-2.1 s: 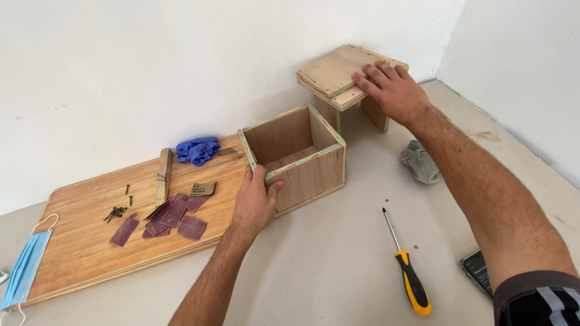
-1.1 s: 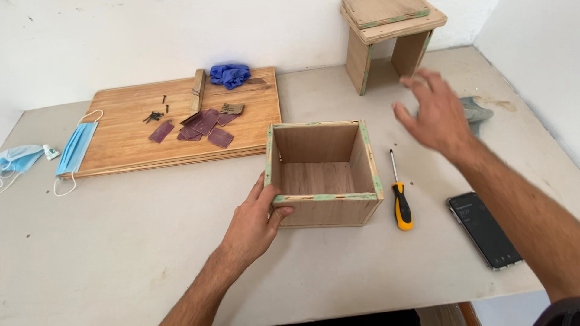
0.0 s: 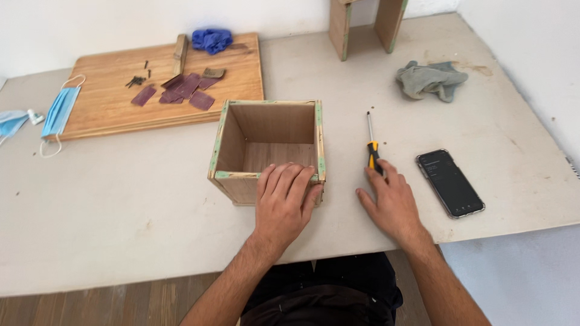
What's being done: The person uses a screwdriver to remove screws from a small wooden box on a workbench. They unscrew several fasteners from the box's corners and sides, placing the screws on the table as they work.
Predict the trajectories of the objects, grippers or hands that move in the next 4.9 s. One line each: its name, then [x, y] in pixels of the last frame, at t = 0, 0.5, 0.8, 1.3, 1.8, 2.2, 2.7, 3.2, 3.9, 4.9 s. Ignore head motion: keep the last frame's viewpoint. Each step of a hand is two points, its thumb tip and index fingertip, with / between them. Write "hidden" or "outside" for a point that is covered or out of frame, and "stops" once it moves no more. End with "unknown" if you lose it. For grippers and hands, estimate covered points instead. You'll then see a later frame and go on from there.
open plywood box: [269, 151] [253, 156] [242, 156] [242, 149] [242, 147] [241, 147] [240, 148] [240, 148] [233, 148] [234, 150]
yellow and black screwdriver: [372, 148] [377, 169] [384, 218] [362, 198] [365, 198] [365, 196] [367, 196] [364, 191] [365, 174] [364, 177]
small dark screw: hidden hidden hidden [293, 192] [294, 191] [293, 192] [292, 189] [292, 189] [292, 177] [293, 180]
left hand: [321, 187]/[311, 168] [289, 208]/[277, 188] [289, 196]/[275, 187] [291, 199]/[279, 179] [291, 195]/[279, 179] [291, 192]/[278, 180] [291, 192]/[278, 180] [292, 192]/[279, 179] [291, 181]/[276, 170] [294, 190]/[279, 172]
right hand: [360, 190]/[368, 171] [401, 184]/[399, 168] [419, 204]/[422, 205] [401, 191]/[406, 189] [404, 192]/[409, 190] [399, 194]/[404, 185] [410, 200]/[414, 184] [417, 201]/[423, 176] [414, 168]/[421, 152] [420, 171]/[424, 148]

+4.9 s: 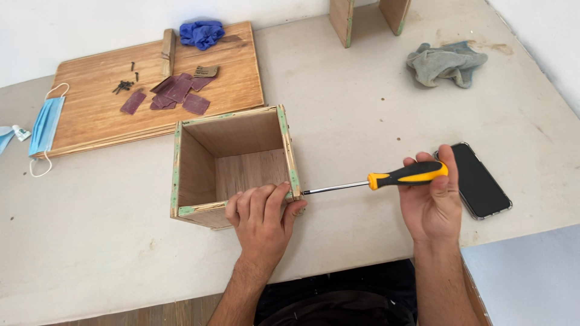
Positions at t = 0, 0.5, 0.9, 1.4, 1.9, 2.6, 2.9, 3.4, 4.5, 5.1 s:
open plywood box: [235, 166] [237, 164] [238, 162] [239, 163] [235, 164] [230, 168] [229, 166] [259, 166] [268, 165] [269, 163]
yellow and black screwdriver: [379, 180] [378, 180] [378, 179] [382, 183] [381, 181] [383, 175] [379, 174] [417, 175] stops
small dark screw: [303, 193] [304, 193] [303, 192] [306, 193] [303, 193] [305, 193] [303, 191] [336, 193] [341, 189] [342, 189]
left hand: [304, 204]/[286, 186] [304, 204]/[286, 186] [304, 204]/[285, 186] [305, 203]/[286, 185] [304, 201]/[286, 186] [300, 198]/[283, 186] [300, 199]/[284, 186] [329, 201]/[317, 188] [340, 197]/[323, 184] [342, 197]/[324, 183]
right hand: [443, 175]/[446, 148] [444, 175]/[447, 149] [444, 174]/[448, 150] [450, 179]/[451, 151] [451, 177]/[441, 151] [442, 170]/[443, 148] [443, 170]/[436, 146] [475, 167]/[483, 141] [483, 161]/[482, 139] [488, 154]/[476, 137]

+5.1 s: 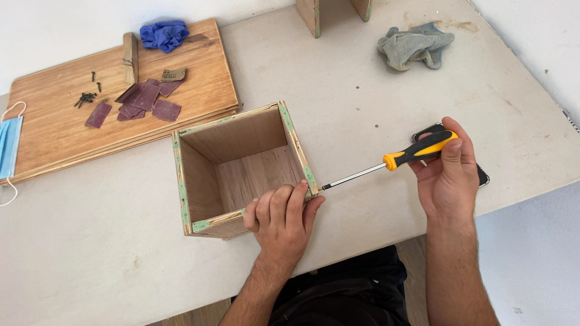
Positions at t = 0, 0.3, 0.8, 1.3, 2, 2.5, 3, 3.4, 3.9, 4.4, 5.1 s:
right hand: [459, 139]/[446, 122] [458, 151]/[458, 125] [461, 151]/[450, 126] [467, 153]/[465, 131] [466, 156]/[456, 131] [469, 154]/[458, 128] [468, 154]/[462, 129] [470, 154]/[467, 130] [465, 146]/[459, 125] [473, 143]/[456, 121] [463, 143]/[458, 122]

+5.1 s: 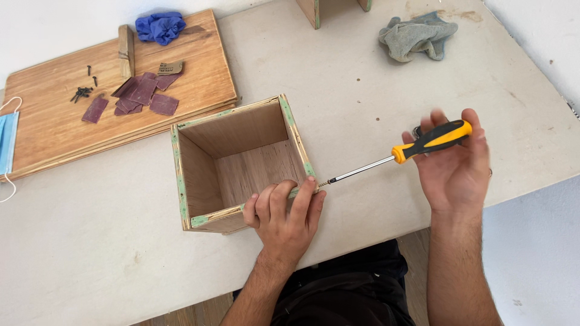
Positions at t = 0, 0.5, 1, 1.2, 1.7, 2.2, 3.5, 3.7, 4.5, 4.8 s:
open plywood box: [243, 164] [243, 165] [242, 163] [242, 163] [242, 163] [243, 164] [245, 164] [245, 164] [219, 151] [219, 150]
yellow and black screwdriver: [402, 153] [402, 152] [405, 153] [403, 154] [405, 155] [407, 155] [422, 170] [428, 167] [369, 175] [357, 180]
small dark screw: [324, 184] [324, 183] [325, 182] [327, 182] [328, 180] [330, 180] [342, 206] [343, 210] [325, 207] [325, 207]
left hand: [322, 190]/[309, 180] [324, 185]/[314, 181] [332, 181]/[323, 175] [331, 179]/[326, 175] [331, 176]/[327, 176] [329, 175]/[327, 180] [348, 216]/[348, 209] [340, 218]/[339, 211] [273, 198]/[256, 181] [273, 197]/[256, 180]
right hand: [467, 135]/[462, 114] [466, 139]/[468, 112] [473, 140]/[472, 118] [467, 144]/[469, 113] [475, 139]/[474, 112] [468, 138]/[473, 111] [471, 140]/[464, 131] [476, 142]/[463, 143] [417, 159]/[412, 155] [401, 166]/[403, 160]

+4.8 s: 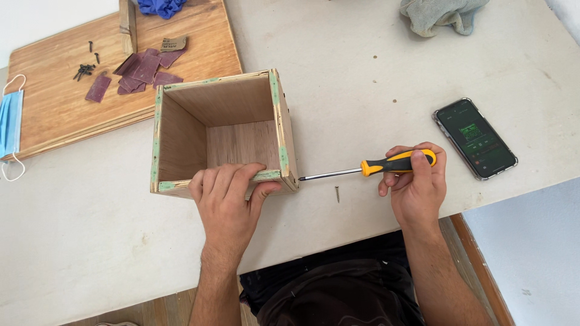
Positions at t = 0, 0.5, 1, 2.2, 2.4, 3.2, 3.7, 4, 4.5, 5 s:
left hand: [280, 185]/[262, 167] [280, 185]/[263, 166] [280, 187]/[263, 168] [279, 184]/[261, 171] [279, 186]/[261, 169] [387, 185]/[373, 155] [381, 182]/[374, 168] [390, 187]/[368, 157] [379, 178]/[371, 170] [376, 171]/[370, 172]
right hand: [419, 154]/[421, 148] [418, 159]/[419, 149] [417, 160]/[410, 152] [397, 184]/[398, 152] [401, 162]/[394, 152] [426, 165]/[417, 149] [424, 152]/[400, 160] [411, 176]/[408, 160] [416, 171]/[404, 162] [424, 172]/[405, 160]

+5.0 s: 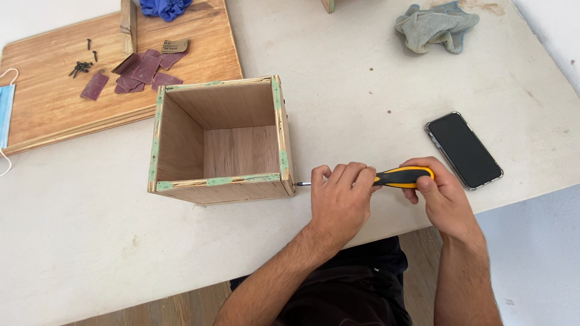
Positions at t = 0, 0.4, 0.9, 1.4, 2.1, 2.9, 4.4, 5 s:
left hand: [374, 176]/[368, 176] [384, 183]/[366, 169] [385, 184]/[366, 168] [383, 185]/[363, 166] [370, 180]/[364, 173] [374, 177]/[365, 174] [383, 182]/[360, 164] [378, 181]/[364, 173]
right hand: [420, 178]/[401, 166] [412, 186]/[405, 157] [411, 188]/[410, 167] [409, 186]/[409, 167] [421, 169]/[403, 162] [415, 175]/[404, 157] [418, 175]/[423, 143] [430, 170]/[415, 152]

